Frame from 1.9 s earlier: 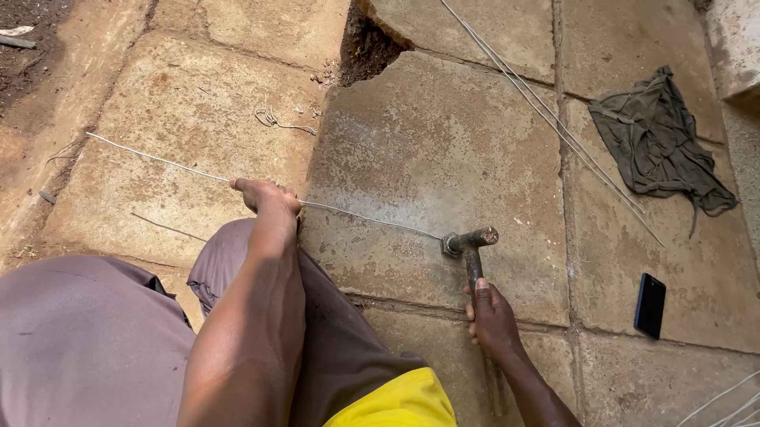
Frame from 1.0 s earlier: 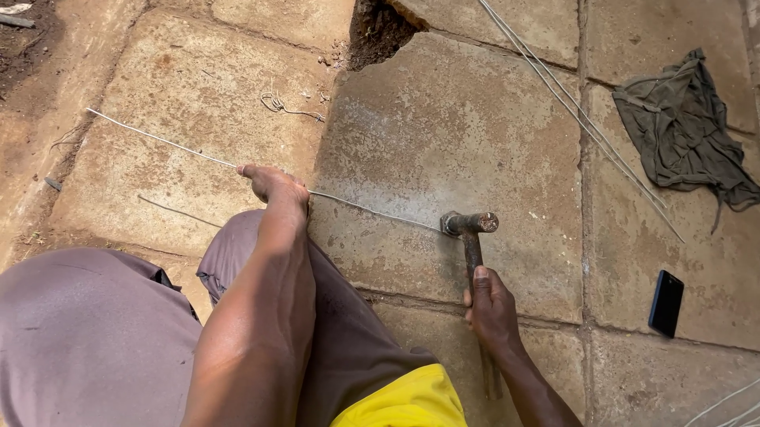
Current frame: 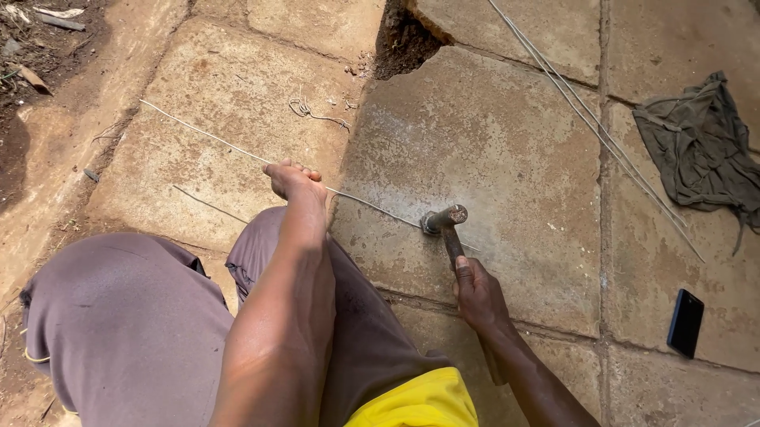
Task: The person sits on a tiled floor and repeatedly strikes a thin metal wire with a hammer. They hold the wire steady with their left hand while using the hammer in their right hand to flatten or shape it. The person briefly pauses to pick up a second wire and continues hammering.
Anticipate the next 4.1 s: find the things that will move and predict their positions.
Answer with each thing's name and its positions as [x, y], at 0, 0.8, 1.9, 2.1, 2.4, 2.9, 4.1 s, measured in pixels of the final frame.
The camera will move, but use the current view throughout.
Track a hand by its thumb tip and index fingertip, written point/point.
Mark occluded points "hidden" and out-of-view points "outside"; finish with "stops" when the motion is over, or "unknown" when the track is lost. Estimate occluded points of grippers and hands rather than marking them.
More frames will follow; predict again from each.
hammer with wooden handle: [455, 251] [445, 244] [433, 234] [434, 229] [421, 231] [439, 227] [439, 226]
left hand: [266, 164]/[287, 160] [282, 162]/[271, 158] [300, 168]/[305, 172] [300, 169]/[311, 175] [304, 167]/[306, 171] [307, 165]/[321, 172] [312, 167]/[312, 175]
right hand: [465, 260]/[452, 274] [454, 253]/[441, 265] [445, 244]/[433, 258] [447, 238]/[432, 252] [430, 240]/[423, 256] [450, 236]/[435, 249] [453, 237]/[436, 248]

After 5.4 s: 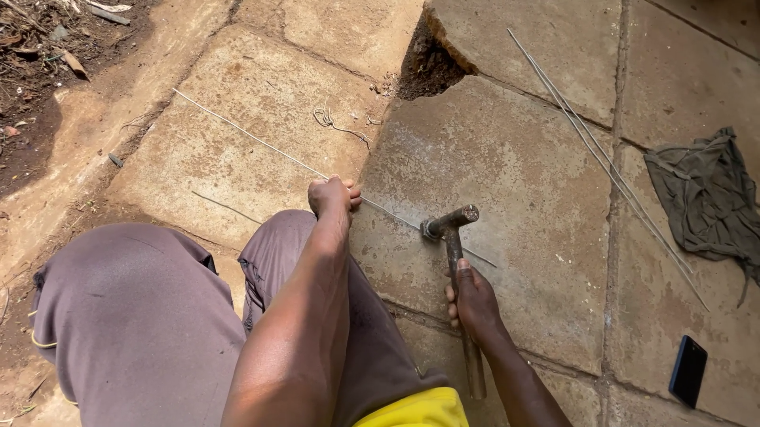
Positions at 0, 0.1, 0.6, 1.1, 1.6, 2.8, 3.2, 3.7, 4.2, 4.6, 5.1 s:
hammer with wooden handle: [455, 255] [458, 252] [464, 247] [450, 248] [440, 245] [430, 235] [446, 263] [451, 286] [453, 280] [452, 286] [455, 288]
long thin metal wire: [334, 183] [334, 185] [334, 187] [333, 187] [343, 189] [351, 191] [348, 190] [352, 192] [346, 184] [339, 193] [334, 191]
left hand: [330, 177]/[344, 182] [327, 179]/[332, 180] [324, 183]/[329, 182] [328, 185]/[337, 181] [331, 182]/[337, 181] [336, 182]/[346, 183] [339, 181]/[343, 183] [340, 185]/[343, 188] [333, 176]/[334, 177] [298, 175]/[322, 172] [304, 173]/[309, 166]
right hand: [470, 262]/[446, 276] [472, 258]/[447, 273] [476, 258]/[457, 266] [460, 259]/[444, 273] [450, 255]/[437, 269] [439, 243]/[427, 257] [456, 274]/[440, 286] [458, 299]/[447, 313] [459, 293]/[447, 306] [456, 299]/[445, 314] [460, 299]/[447, 313]

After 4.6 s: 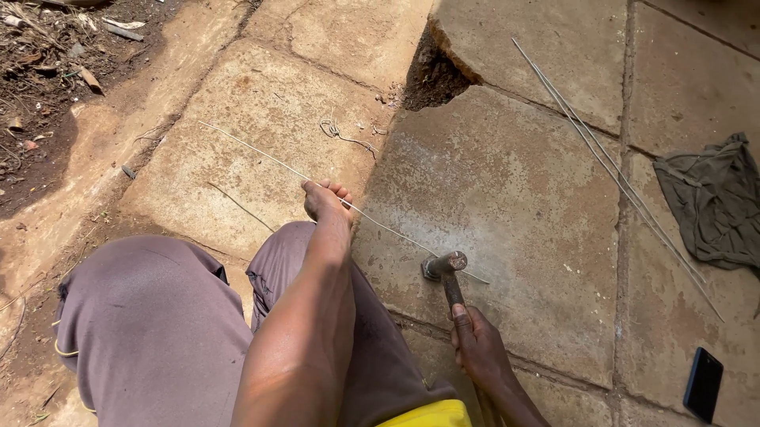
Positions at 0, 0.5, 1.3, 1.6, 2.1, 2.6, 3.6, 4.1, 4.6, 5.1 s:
hammer with wooden handle: [455, 297] [458, 298] [461, 316] [459, 317] [459, 317] [457, 317] [537, 292] [523, 287] [485, 278] [472, 271]
long thin metal wire: [342, 202] [337, 200] [345, 200] [371, 217] [359, 226] [350, 227] [331, 223] [328, 224] [324, 225] [340, 224]
left hand: [301, 184]/[325, 181] [306, 182]/[311, 175] [317, 181]/[326, 173] [335, 201]/[328, 177] [344, 220]/[344, 224] [358, 227]/[347, 242] [349, 225]/[336, 237] [348, 228]/[336, 238] [343, 228]/[333, 237] [350, 227]/[338, 236]
right hand: [459, 309]/[448, 324] [463, 310]/[450, 324] [467, 330]/[458, 347] [464, 331]/[458, 351] [464, 332]/[453, 348] [462, 334]/[449, 348] [544, 306]/[522, 320] [534, 301]/[508, 314] [495, 291]/[474, 309] [484, 283]/[463, 300]

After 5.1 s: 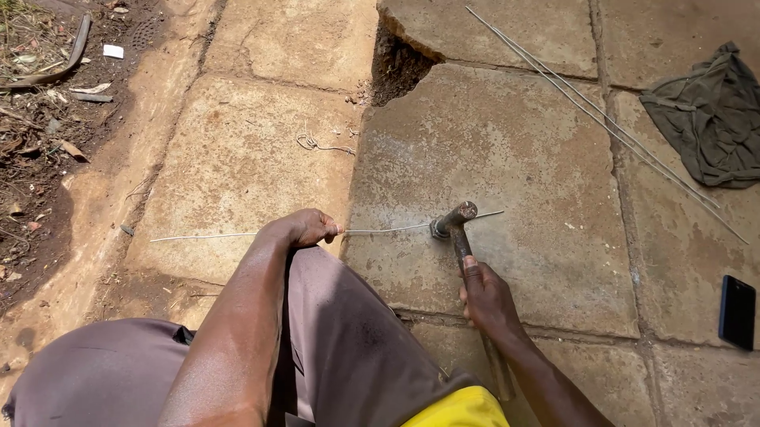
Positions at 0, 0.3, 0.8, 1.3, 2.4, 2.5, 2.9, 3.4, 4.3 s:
hammer with wooden handle: [462, 249] [463, 251] [446, 237] [451, 235] [461, 248] [459, 247] [458, 248] [494, 251] [539, 260]
long thin metal wire: [328, 232] [319, 235] [317, 235] [314, 232] [303, 231] [304, 231] [306, 231] [302, 229] [306, 217]
left hand: [337, 233]/[329, 245] [332, 234]/[323, 247] [334, 233]/[321, 246] [335, 230]/[320, 244] [339, 229]/[332, 242] [339, 231]/[332, 241] [340, 232]/[326, 239] [341, 229]/[328, 236] [347, 217]/[338, 223]
right hand: [475, 259]/[460, 280] [474, 262]/[461, 283] [457, 247]/[447, 268] [462, 244]/[453, 266] [470, 258]/[457, 276] [468, 258]/[457, 275] [468, 258]/[457, 279] [502, 263]/[491, 282] [547, 272]/[524, 287]

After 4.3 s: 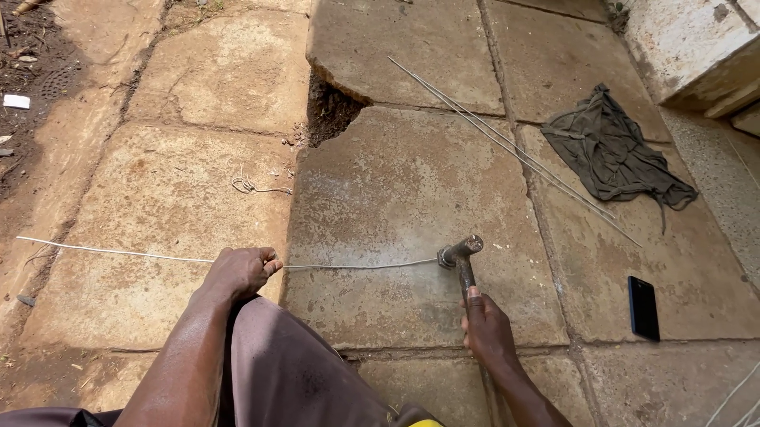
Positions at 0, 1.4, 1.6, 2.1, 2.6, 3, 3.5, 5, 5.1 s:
hammer with wooden handle: [468, 280] [480, 272] [471, 277] [471, 280] [472, 279] [489, 284] [475, 284] [436, 290] [426, 290]
long thin metal wire: [235, 263] [242, 279] [243, 278] [237, 281] [228, 277] [250, 272] [234, 263] [240, 281] [243, 281]
left hand: [281, 259]/[272, 266] [281, 279]/[276, 290] [283, 277]/[281, 286] [282, 275]/[279, 285] [283, 272]/[278, 282] [285, 271]/[274, 281] [284, 271]/[273, 279] [285, 282]/[274, 294] [282, 281]/[276, 293]
right hand: [476, 291]/[459, 308] [489, 281]/[471, 300] [479, 287]/[463, 306] [480, 289]/[464, 309] [482, 290]/[467, 308] [501, 291]/[475, 308] [487, 294]/[467, 316] [443, 303]/[432, 321] [433, 303]/[422, 320]

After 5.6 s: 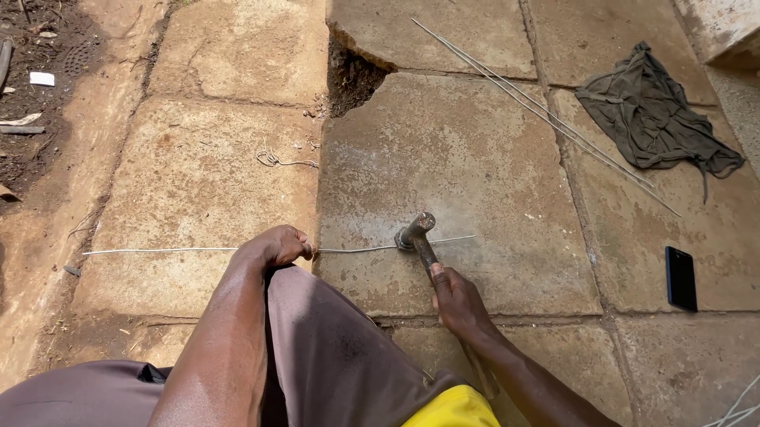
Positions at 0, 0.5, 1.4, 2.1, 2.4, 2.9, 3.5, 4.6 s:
hammer with wooden handle: [429, 257] [435, 258] [437, 254] [444, 266] [434, 275] [435, 266] [424, 255] [423, 250]
long thin metal wire: [280, 249] [296, 242] [298, 241] [295, 241] [298, 243] [299, 246] [305, 243] [312, 243]
left hand: [309, 254]/[308, 261] [323, 245]/[316, 251] [326, 248]/[317, 248] [324, 251]/[315, 244] [324, 252]/[313, 244] [313, 255]/[302, 259] [311, 248]/[306, 254] [303, 247]/[302, 254]
right hand: [441, 267]/[431, 288] [447, 268]/[435, 290] [451, 264]/[442, 284] [453, 277]/[441, 296] [443, 287]/[435, 304] [446, 275]/[436, 301] [440, 264]/[429, 289] [435, 259]/[422, 285]

